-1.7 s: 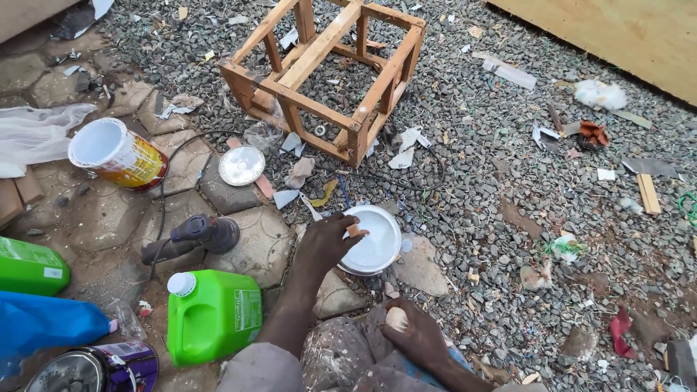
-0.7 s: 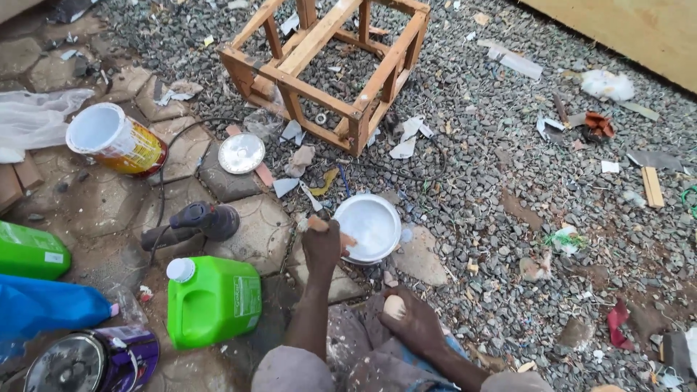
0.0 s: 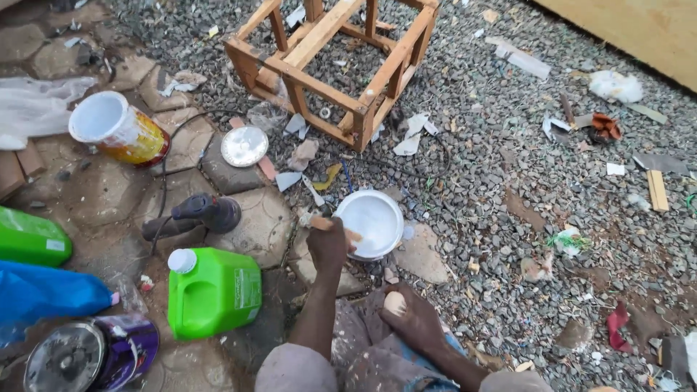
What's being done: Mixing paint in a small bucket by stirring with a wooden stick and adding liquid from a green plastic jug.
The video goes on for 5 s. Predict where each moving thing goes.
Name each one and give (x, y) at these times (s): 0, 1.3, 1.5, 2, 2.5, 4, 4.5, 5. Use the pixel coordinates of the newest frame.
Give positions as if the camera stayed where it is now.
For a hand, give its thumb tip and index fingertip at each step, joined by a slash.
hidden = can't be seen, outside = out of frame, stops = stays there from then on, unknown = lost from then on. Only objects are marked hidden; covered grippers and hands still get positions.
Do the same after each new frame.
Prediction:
wooden stirring stick: (342, 231) (344, 230) (337, 218) (332, 224) (337, 234) (341, 223) (349, 222) (352, 220)
left hand: (334, 221)/(345, 235) (337, 222)/(343, 232) (331, 212)/(343, 216) (315, 225)/(327, 227) (326, 225)/(345, 235) (349, 222)/(343, 222) (353, 220)/(347, 220) (354, 218)/(348, 219)

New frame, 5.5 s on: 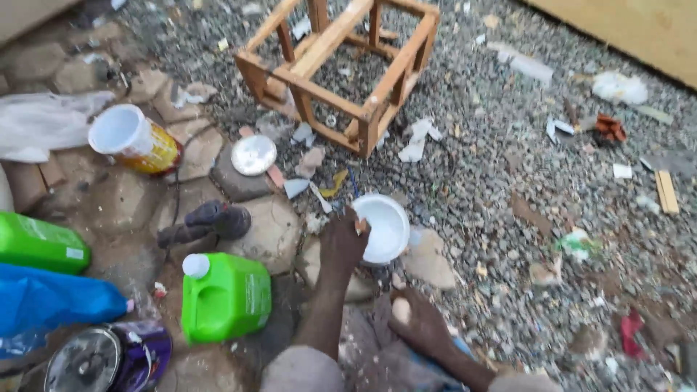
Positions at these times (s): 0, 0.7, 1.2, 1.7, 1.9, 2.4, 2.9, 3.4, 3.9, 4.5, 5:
wooden stirring stick: (360, 226) (351, 237) (354, 236) (353, 239) (344, 227) (347, 233) (356, 241) (362, 237) (358, 231) (349, 224) (345, 226)
left hand: (363, 224)/(352, 216) (353, 229)/(354, 241) (361, 255)/(354, 229) (349, 230)/(355, 239) (350, 226)/(345, 221) (354, 230)/(348, 228) (362, 239)/(357, 235) (368, 235)/(358, 236) (368, 230)/(362, 233) (337, 219)/(344, 222) (345, 223)/(346, 227)

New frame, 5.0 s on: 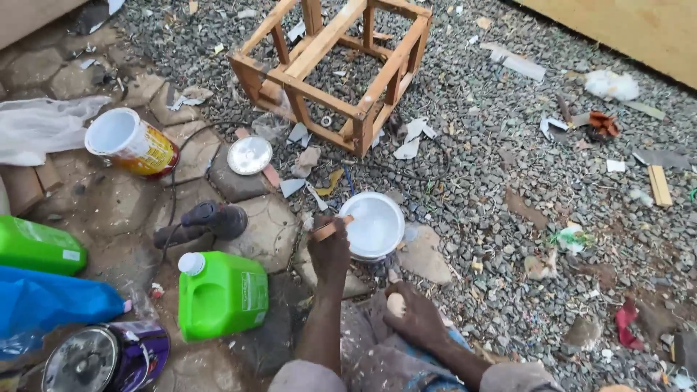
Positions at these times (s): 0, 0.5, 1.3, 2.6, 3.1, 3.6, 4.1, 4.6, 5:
wooden stirring stick: (339, 224) (344, 232) (336, 224) (340, 226) (336, 229) (357, 236) stops
left hand: (338, 222)/(340, 226) (349, 227)/(342, 232) (339, 216)/(344, 222) (338, 224)/(339, 227) (341, 227)/(339, 229) (362, 233)/(353, 234) (367, 228)/(358, 226) (369, 236)/(364, 225) (370, 230)/(366, 235)

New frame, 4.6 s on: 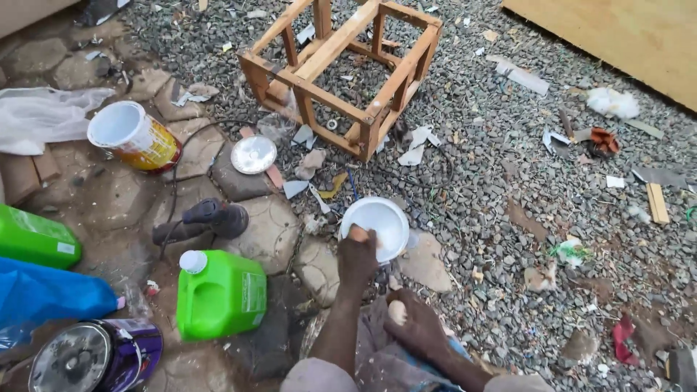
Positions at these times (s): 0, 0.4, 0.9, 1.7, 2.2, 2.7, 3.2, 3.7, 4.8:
wooden stirring stick: (360, 235) (363, 237) (349, 235) (358, 237) (350, 226) (348, 228) (358, 238) (368, 242) (349, 232)
left hand: (372, 242)/(367, 231) (375, 237)/(370, 242) (341, 232)/(349, 234) (367, 232)/(367, 237) (351, 220)/(352, 227) (356, 221)/(351, 227) (365, 233)/(355, 230) (374, 241)/(364, 243) (356, 225)/(353, 230)

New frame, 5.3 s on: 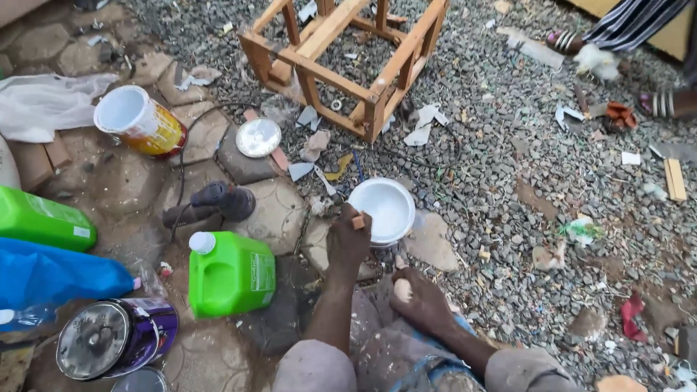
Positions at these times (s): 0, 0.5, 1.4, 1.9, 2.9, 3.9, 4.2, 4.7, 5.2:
wooden stirring stick: (358, 222) (367, 219) (363, 214) (351, 208) (358, 236) (333, 234) (341, 238) (305, 265) (345, 249)
left hand: (364, 217)/(357, 222) (374, 218)/(365, 220) (367, 225)/(365, 211) (345, 204)/(348, 205) (362, 248)/(362, 229) (315, 243)/(323, 232) (325, 248)/(332, 236) (282, 281)/(288, 263) (338, 279)/(347, 256)

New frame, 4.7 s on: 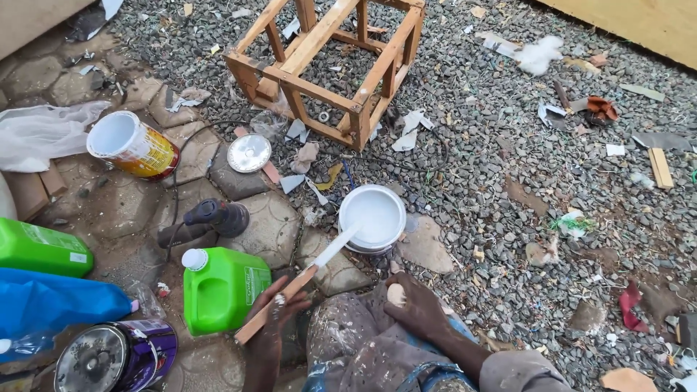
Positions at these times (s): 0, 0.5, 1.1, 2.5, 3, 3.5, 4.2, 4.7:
wooden stirring stick: (302, 281) (340, 263) (339, 282) (348, 271) (314, 293) (306, 248) (342, 249) (297, 280)
left hand: (280, 298)/(286, 280) (335, 294)/(342, 269) (327, 333)/(337, 300) (322, 318)/(350, 304) (300, 364)/(314, 339) (288, 273)/(287, 261) (315, 269)/(321, 258) (262, 304)/(274, 291)

